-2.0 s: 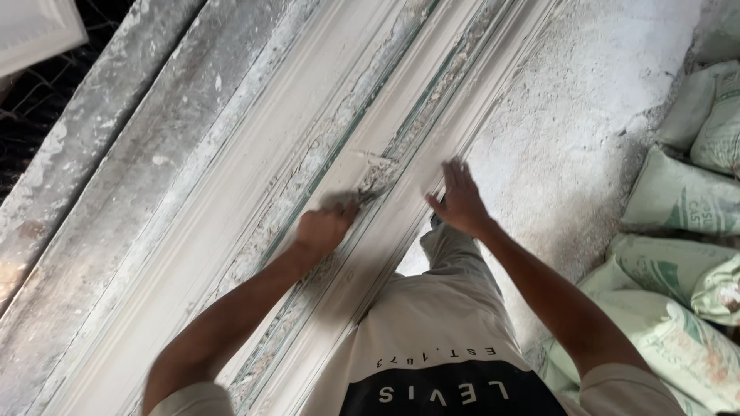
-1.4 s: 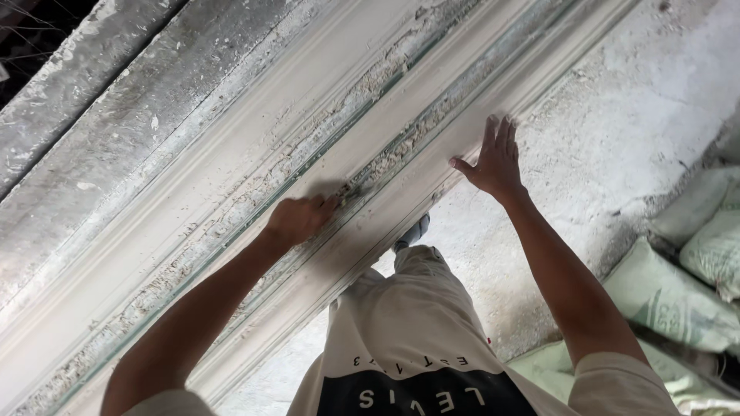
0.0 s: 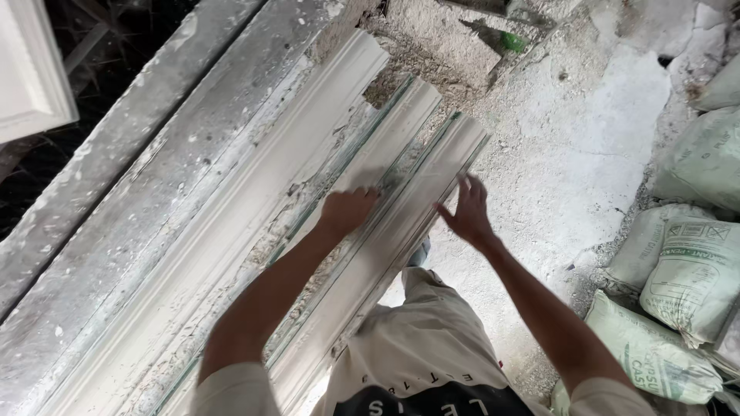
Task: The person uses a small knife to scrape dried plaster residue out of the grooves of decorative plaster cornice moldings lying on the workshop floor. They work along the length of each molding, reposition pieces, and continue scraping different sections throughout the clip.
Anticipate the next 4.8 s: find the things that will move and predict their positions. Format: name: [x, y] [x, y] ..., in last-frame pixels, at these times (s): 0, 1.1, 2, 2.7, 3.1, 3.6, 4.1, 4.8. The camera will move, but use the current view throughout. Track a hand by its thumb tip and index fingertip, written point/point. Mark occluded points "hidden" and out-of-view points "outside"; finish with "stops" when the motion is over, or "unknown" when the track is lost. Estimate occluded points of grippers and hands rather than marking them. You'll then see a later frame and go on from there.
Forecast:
small knife: [377, 192] [378, 243] outside outside outside outside outside outside
left hand: [377, 200]/[374, 187] [386, 261]/[371, 251] outside outside outside outside outside outside
right hand: [432, 206]/[460, 171] [436, 152]/[447, 113] outside outside outside outside outside outside

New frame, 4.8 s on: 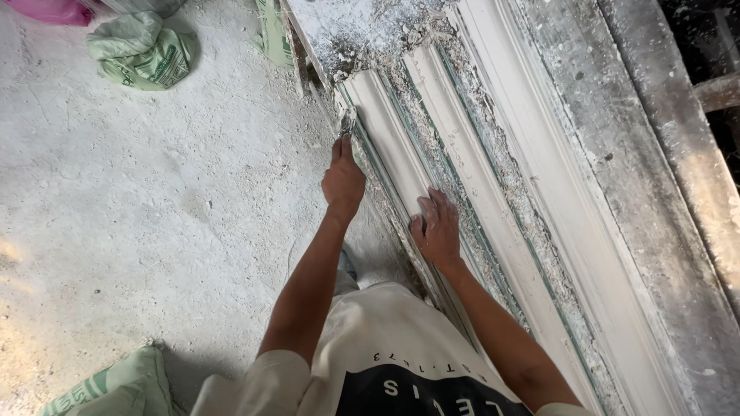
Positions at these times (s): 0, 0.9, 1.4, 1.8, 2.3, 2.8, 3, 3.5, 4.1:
small knife: [346, 127] [330, 151] [331, 188] [362, 184] [379, 215] [392, 235] [411, 277] [417, 290] [411, 279]
left hand: [356, 177]/[351, 149] [336, 153]/[322, 138] [328, 199]/[337, 184] [334, 182]/[347, 185] [352, 216]/[364, 217] [371, 232]/[379, 236] [393, 274]/[399, 278] [394, 288]/[402, 289] [390, 276]/[399, 277]
right hand: [417, 218]/[422, 199] [410, 218]/[416, 199] [407, 225]/[415, 208] [418, 278]/[441, 271] [407, 313]/[439, 322] [406, 297]/[438, 306] [408, 303]/[437, 313] [428, 353]/[459, 368] [483, 405]/[506, 408]

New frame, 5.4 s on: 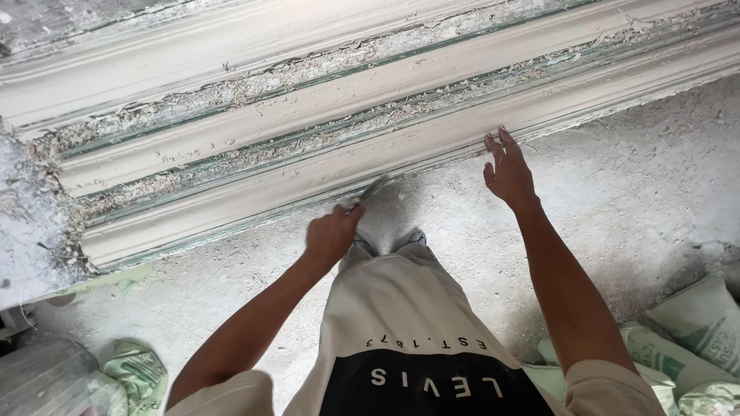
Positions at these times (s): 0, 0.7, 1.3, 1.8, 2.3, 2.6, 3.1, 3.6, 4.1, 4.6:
small knife: [364, 196] [412, 179] [481, 153] [518, 148] [522, 147] [520, 132] [492, 149] [505, 149] [536, 139] [580, 127]
left hand: [353, 222]/[363, 208] [402, 200]/[409, 191] [469, 174]/[475, 165] [503, 170]/[509, 159] [513, 169]/[517, 159] [504, 162]/[509, 149] [484, 172]/[485, 163] [512, 167]/[513, 157] [525, 161]/[530, 154] [565, 147]/[569, 140]
right hand: [486, 165]/[486, 133] [487, 161]/[480, 134] [586, 126]/[600, 97] [593, 131]/[593, 103] [597, 128]/[595, 108] [612, 127]/[609, 109] [648, 107]/[651, 80] [648, 111]/[650, 86] [654, 111]/[655, 85] [655, 112]/[654, 86]

